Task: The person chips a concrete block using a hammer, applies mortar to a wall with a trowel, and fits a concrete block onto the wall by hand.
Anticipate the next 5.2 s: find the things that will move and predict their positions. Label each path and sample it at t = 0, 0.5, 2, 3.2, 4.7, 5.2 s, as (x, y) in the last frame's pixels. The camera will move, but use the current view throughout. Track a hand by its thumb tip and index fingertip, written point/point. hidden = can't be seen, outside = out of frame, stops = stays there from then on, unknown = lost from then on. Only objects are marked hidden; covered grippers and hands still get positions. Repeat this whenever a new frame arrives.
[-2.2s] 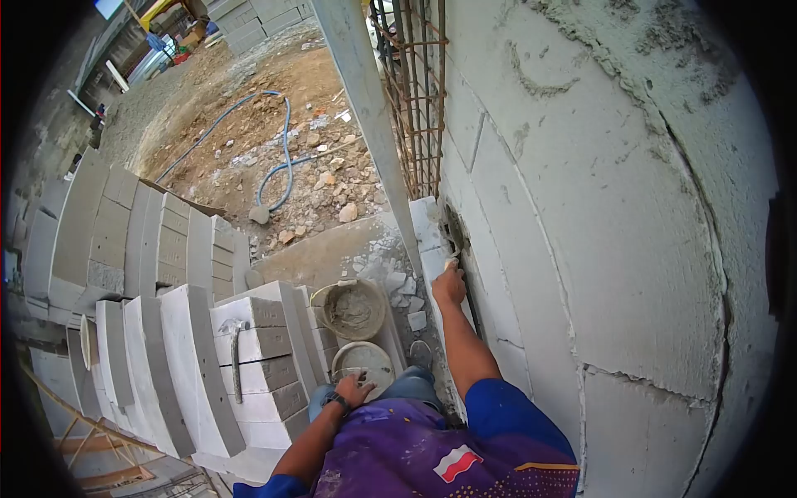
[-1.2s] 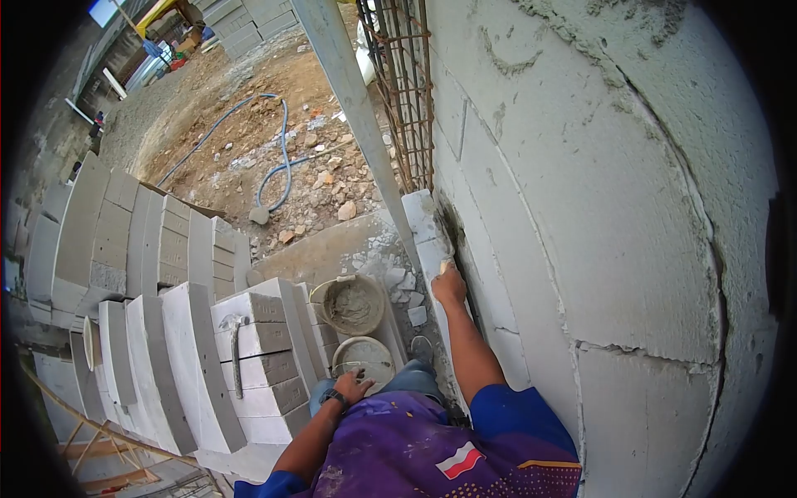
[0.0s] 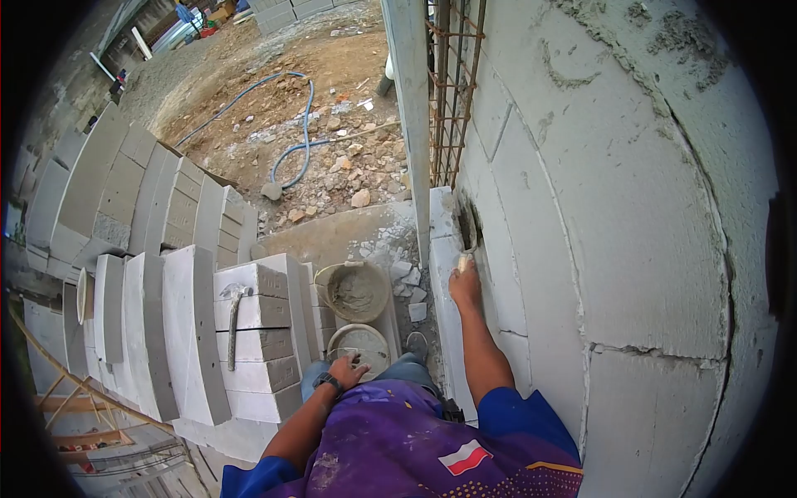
trowel with wooden handle: (467, 245) (453, 252) (432, 255) (465, 243) (367, 306) (367, 306)
left hand: (369, 366)/(358, 355) (369, 368)/(358, 356) (370, 367)/(357, 356) (370, 367)/(359, 357) (276, 304)/(272, 282) (260, 324)/(247, 309)
right hand: (454, 271)/(470, 259) (441, 274)/(456, 262) (423, 275)/(438, 263) (454, 265)/(466, 260) (403, 278)/(403, 279) (381, 256)/(382, 251)

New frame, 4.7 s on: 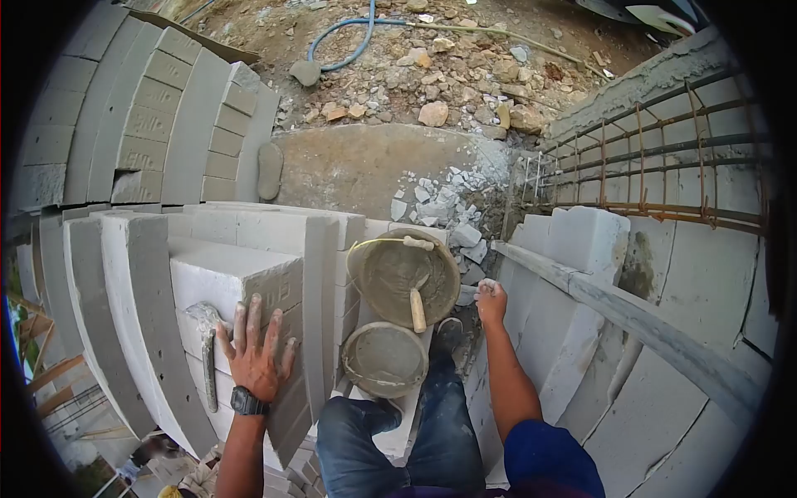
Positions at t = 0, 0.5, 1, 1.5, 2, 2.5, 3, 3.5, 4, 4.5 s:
flat white concrete block fragment: (464, 235) (464, 235) (472, 239) (482, 244) (603, 405) (668, 349) (668, 336) (679, 344) (680, 344) (612, 345)
left hand: (281, 345)/(273, 312) (252, 363)/(229, 337) unknown
right hand: (480, 284)/(479, 282) (447, 216)/(450, 206) unknown

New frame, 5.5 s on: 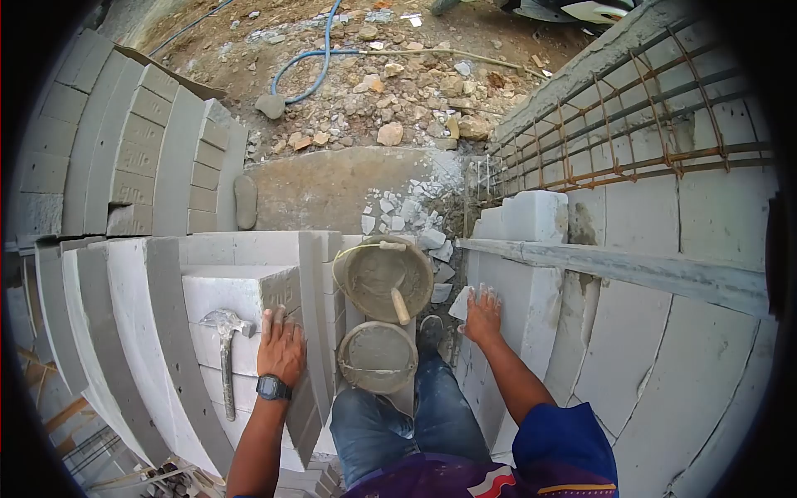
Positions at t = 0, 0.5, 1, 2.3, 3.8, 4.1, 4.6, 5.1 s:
chunky grey concrete block fragment: (432, 238) (423, 231) (413, 224) (566, 267) (577, 233) (579, 235) stops

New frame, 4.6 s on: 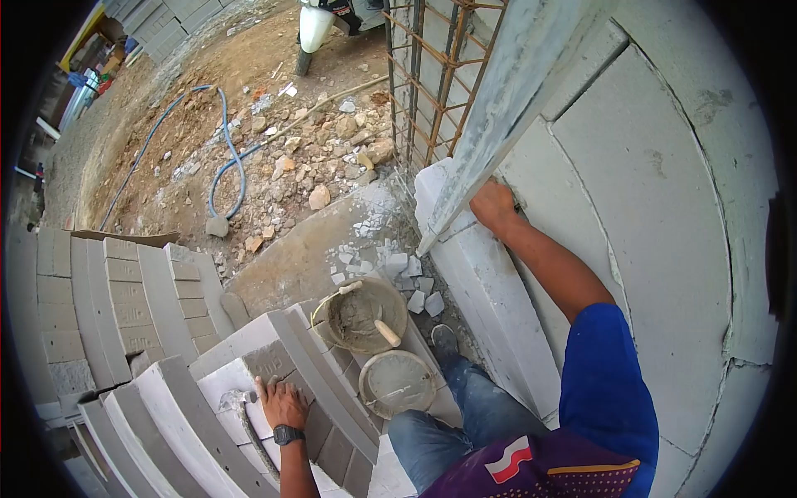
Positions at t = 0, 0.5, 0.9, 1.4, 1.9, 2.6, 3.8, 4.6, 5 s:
chunky grey concrete block fragment: (483, 181) (485, 182) (487, 182) (488, 198) (478, 201) (485, 193) hidden hidden (486, 209)
right hand: (479, 198)/(478, 191) (484, 204)/(478, 188) (487, 201)/(484, 183) (483, 216)/(511, 199) (472, 221)/(502, 215) (485, 206)/(497, 215) (477, 209)/(488, 194) (476, 210)/(457, 186) (503, 224)/(489, 191)

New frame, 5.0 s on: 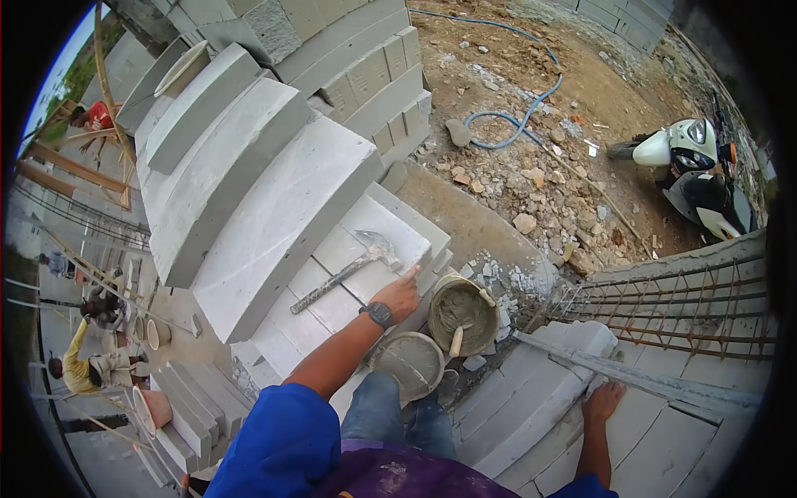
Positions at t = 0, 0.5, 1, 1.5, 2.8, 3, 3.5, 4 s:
mortar-stained metal hammer: (350, 270) (350, 270) (346, 271) (418, 261) (457, 292) (447, 269) (408, 232) (421, 230)
chunky grey concrete block fragment: (595, 385) (491, 358) (311, 312) (339, 249) (380, 240) (375, 248) (380, 244) (383, 240)
left hand: (409, 300)/(406, 297) (419, 328)/(426, 303) (316, 314)/(311, 300) (338, 248)/(329, 237) (398, 247)/(366, 224) stops
right hand: (589, 401)/(607, 381) (489, 378)/(516, 348) (336, 286)/(350, 268) (408, 296)/(424, 273) (451, 320)/(449, 329) (449, 294)/(451, 304) (418, 246)/(425, 253) (426, 240)/(434, 253)

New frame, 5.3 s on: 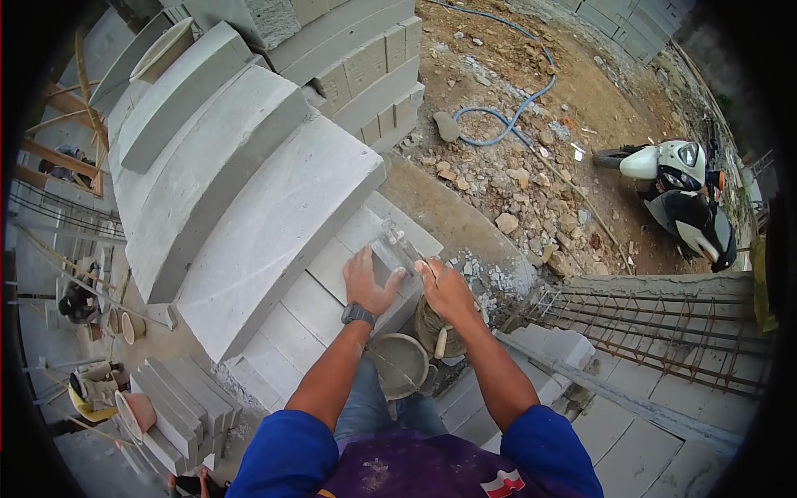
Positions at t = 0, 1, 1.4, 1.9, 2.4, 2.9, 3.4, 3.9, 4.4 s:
mortar-stained metal hammer: (406, 249) (304, 300) (304, 300) hidden hidden hidden hidden hidden hidden
chunky grey concrete block fragment: (384, 263) (394, 260) (472, 315) (578, 411) (585, 380) (583, 384) stops
left hand: (400, 273)/(370, 244) (395, 271)/(369, 241) (400, 273)/(389, 244) (459, 271)/(442, 229) (450, 274)/(440, 234) stops
right hand: (421, 266)/(429, 272) (401, 282)/(411, 258) (469, 337)/(484, 327) (573, 414)/(579, 412) (584, 384)/(584, 385) (567, 386)/(580, 384) (563, 387)/(574, 388) stops

